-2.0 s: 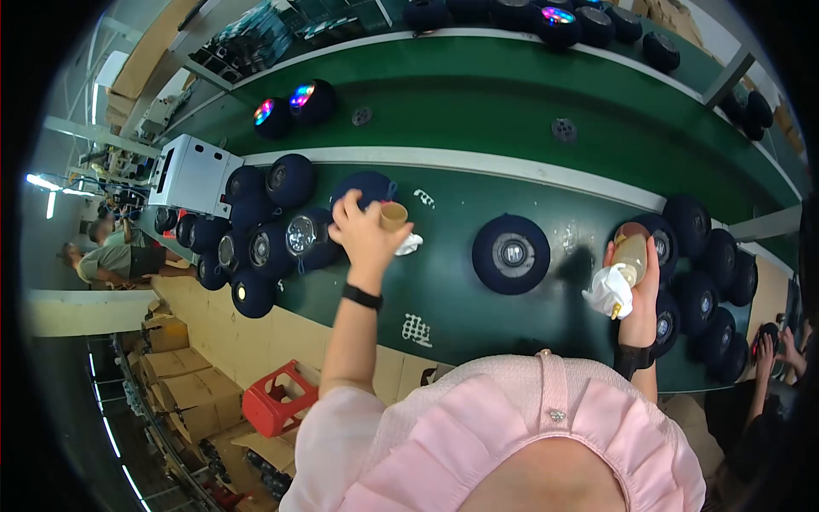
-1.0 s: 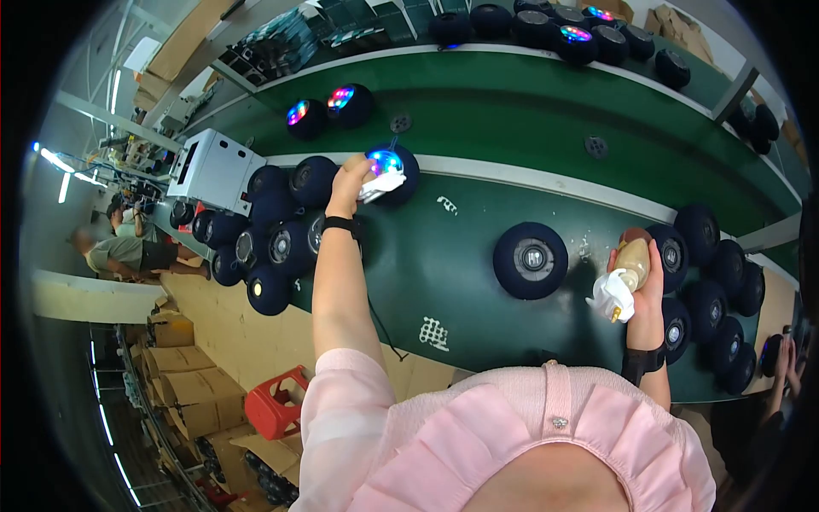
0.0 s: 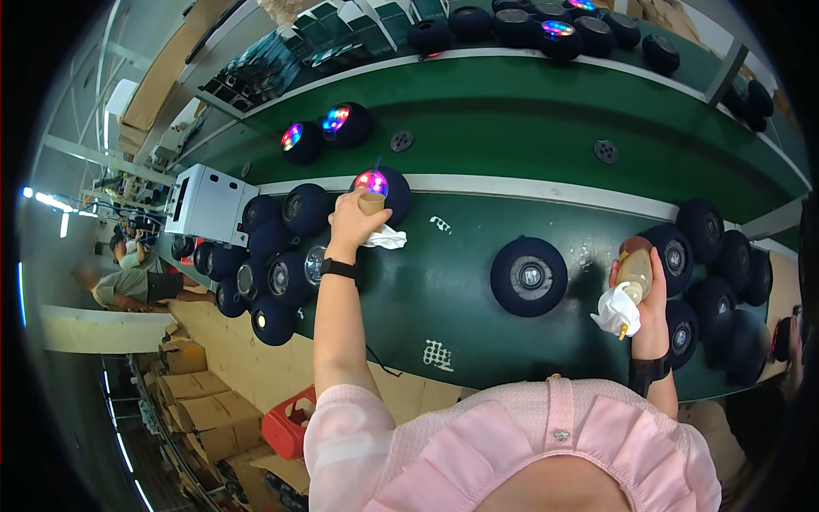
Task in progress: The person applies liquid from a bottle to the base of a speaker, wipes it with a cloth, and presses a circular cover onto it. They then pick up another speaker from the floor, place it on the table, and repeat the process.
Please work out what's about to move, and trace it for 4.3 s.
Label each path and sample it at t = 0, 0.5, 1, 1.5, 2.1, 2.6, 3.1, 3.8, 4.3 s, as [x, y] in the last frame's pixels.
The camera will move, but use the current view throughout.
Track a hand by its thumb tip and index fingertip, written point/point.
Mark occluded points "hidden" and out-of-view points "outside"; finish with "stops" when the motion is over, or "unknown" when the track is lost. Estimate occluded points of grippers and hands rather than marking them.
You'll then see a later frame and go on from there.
cardboard tube with white cloth: [375, 215] [365, 215] [373, 199] [445, 327] [466, 326] [437, 259] [463, 254] [422, 262] [324, 263]
round navy speaker: [381, 196] [381, 197] [390, 202] [472, 258] stops
round navy speaker: [322, 265] [322, 265] [322, 265] [322, 265] [322, 265] [322, 265] [322, 265] [322, 265] [340, 268]
left hand: [388, 215]/[368, 192] [375, 212]/[360, 192] [369, 183]/[369, 181] [455, 327]/[436, 313] [477, 326]/[460, 309] [455, 259]/[427, 241] [482, 259]/[458, 239] [423, 261]/[406, 242] [332, 257]/[326, 255]

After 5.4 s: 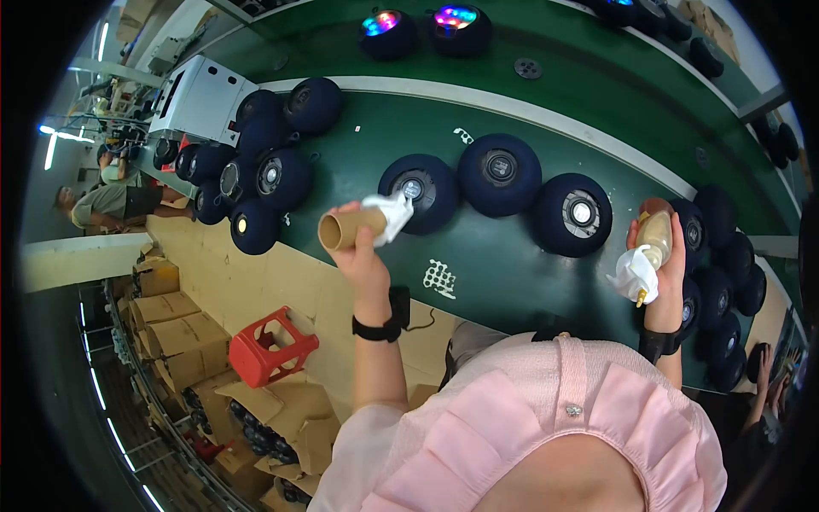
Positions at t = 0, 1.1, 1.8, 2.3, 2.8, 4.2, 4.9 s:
glue squeeze bottle with tissue around nozzle: hidden [648, 235] [658, 243] [656, 220] [658, 224] [710, 257] [719, 266]
cardboard tube with white cloth: [361, 224] [410, 178] [321, 139] [378, 132] stops
round navy speaker: [418, 193] [418, 193] [418, 193] [418, 193] [485, 222] [545, 262] [545, 262]
round navy speaker with colored lights: [461, 29] [461, 29] [461, 29] [461, 29] [461, 29] [520, 75] [459, 136]
left hand: [372, 222]/[341, 207] [426, 180]/[393, 165] [333, 140]/[312, 137] [366, 170]/[361, 159] [471, 212]/[462, 187] [540, 82]/[525, 38] [490, 22]/outside

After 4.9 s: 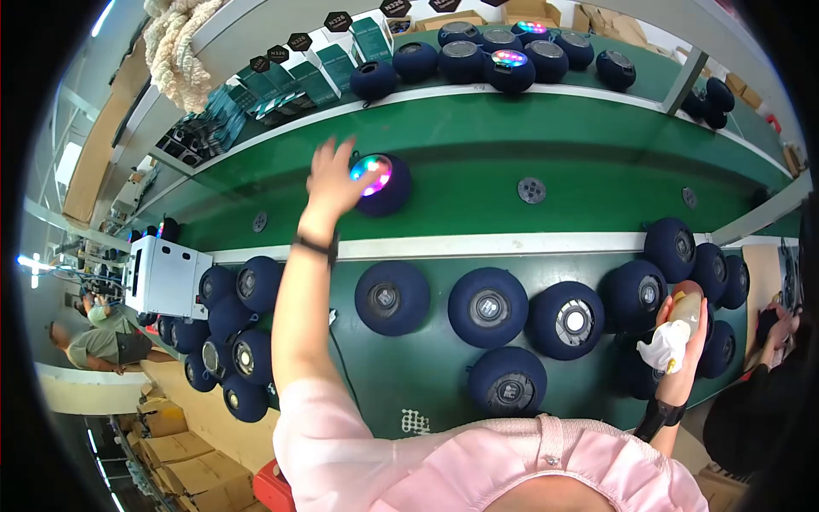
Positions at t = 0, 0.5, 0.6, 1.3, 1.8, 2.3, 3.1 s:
glue squeeze bottle with tissue around nozzle: [682, 317] [685, 318] [681, 318] [671, 340] [662, 306] [652, 307] [640, 277]
round navy speaker with colored lights: [380, 184] [356, 217] [341, 233] [339, 283] stops
left hand: [383, 178]/[353, 142] [370, 203]/[344, 183] [348, 223]/[314, 203] [353, 312]/[319, 283] [566, 361]/[571, 298] [561, 344]/[565, 291] [557, 343]/[563, 288]
right hand: [704, 296]/[681, 292] [707, 297]/[683, 294] [703, 298]/[679, 293] [698, 314]/[673, 307] [695, 299]/[683, 286] [671, 309]/[684, 282] [670, 268]/[660, 252]

